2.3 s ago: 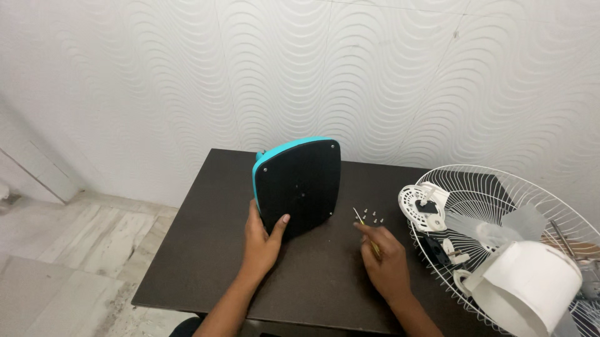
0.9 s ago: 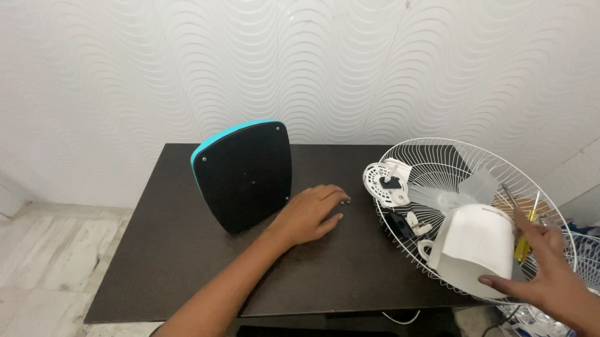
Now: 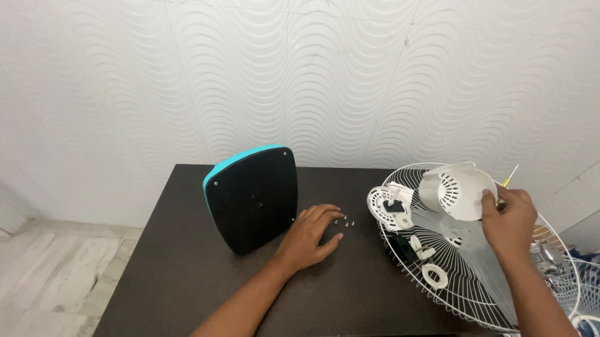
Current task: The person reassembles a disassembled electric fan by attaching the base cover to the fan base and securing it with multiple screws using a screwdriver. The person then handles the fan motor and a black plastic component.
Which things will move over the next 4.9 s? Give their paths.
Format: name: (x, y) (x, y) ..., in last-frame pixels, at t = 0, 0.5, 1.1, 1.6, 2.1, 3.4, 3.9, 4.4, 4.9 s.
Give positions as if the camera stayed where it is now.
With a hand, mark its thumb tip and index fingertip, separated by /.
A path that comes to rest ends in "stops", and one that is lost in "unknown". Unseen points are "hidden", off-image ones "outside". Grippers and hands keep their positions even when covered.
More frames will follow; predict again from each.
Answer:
turquoise fan base with black bottom cover: (251, 198) (251, 198) (251, 198) (251, 198) (251, 198) (199, 203) stops
yellow-handled screwdriver: (504, 185) (523, 198) (533, 256) hidden hidden (324, 284) (312, 269) (309, 271) (322, 264)
white plastic motor housing: (457, 192) (432, 187) stops
metal fan motor: (546, 257) (539, 255) (533, 252) (563, 245) (485, 235) (309, 269) (296, 254) (297, 252) (301, 252)
left hand: (340, 236)/(341, 216) (341, 238)/(342, 220) (338, 236)/(341, 222) (337, 236)/(339, 222) (335, 236)/(332, 218) (189, 236)/(203, 217) (220, 251)/(212, 212) (269, 267)/(268, 219) (286, 278)/(290, 230)
right hand: (486, 192)/(492, 186) (510, 212)/(506, 203) (510, 264)/(561, 245) (544, 245)/(588, 240) (509, 229)/(489, 226) (299, 296)/(304, 248) (293, 284)/(289, 236) (288, 281)/(289, 230) (340, 240)/(336, 234)

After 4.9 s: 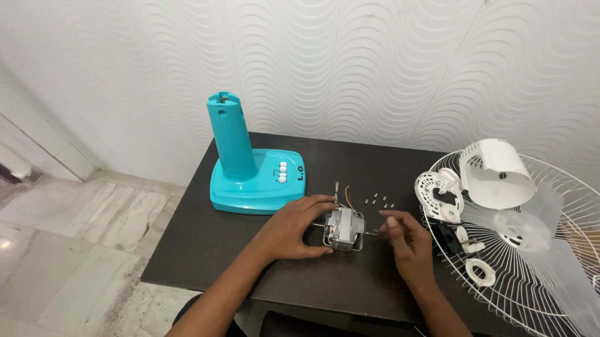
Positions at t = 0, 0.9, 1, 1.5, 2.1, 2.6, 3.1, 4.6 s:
yellow-handled screwdriver: (365, 244) (386, 236) (386, 238) (392, 233) (387, 225) (383, 225) (370, 238) (470, 242)
metal fan motor: (344, 229) (343, 231) (341, 231) (324, 226) (308, 208) (315, 210) (326, 221) (328, 228)
left hand: (328, 254)/(335, 206) (344, 260)/(348, 207) (343, 260)/(346, 206) (327, 254)/(322, 199) (309, 229)/(301, 186) (317, 230)/(310, 190) (328, 244)/(323, 203) (332, 254)/(332, 202)
right hand: (386, 221)/(381, 215) (370, 242)/(368, 231) (368, 243)/(366, 234) (371, 237)/(371, 227) (379, 229)/(372, 224) (377, 228)/(370, 226) (344, 251)/(351, 212) (443, 245)/(461, 230)

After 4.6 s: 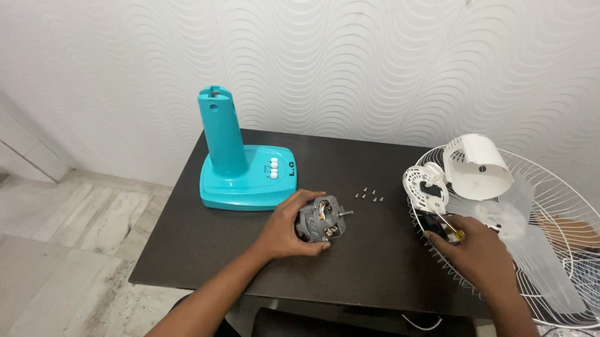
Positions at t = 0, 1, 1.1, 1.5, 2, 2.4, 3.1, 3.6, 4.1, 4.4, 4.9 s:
yellow-handled screwdriver: (455, 232) (450, 230) (430, 241) (387, 227) (384, 232) (379, 226) (395, 223) (378, 217) (373, 214) (376, 209) (377, 199)
metal fan motor: (321, 220) (315, 208) stops
black plastic gearbox component: (434, 227) (433, 220) (417, 224) (368, 219) (366, 226) (367, 227) (372, 212) (362, 205) (341, 204) (343, 202) (348, 198)
left hand: (325, 246)/(324, 195) (320, 231)/(316, 189) (319, 232)/(316, 189) (321, 232)/(317, 189) (320, 231)/(316, 189) (320, 231)/(316, 190) (321, 229)/(317, 188) (321, 235)/(319, 192) stops
right hand: (429, 236)/(446, 221) (449, 223)/(426, 209) (433, 230)/(408, 215) (372, 236)/(373, 214) (378, 240)/(374, 211) (354, 238)/(370, 207) (369, 226)/(377, 199) (379, 208)/(365, 203) (345, 227)/(350, 189) (349, 224)/(352, 187) (359, 207)/(356, 192)

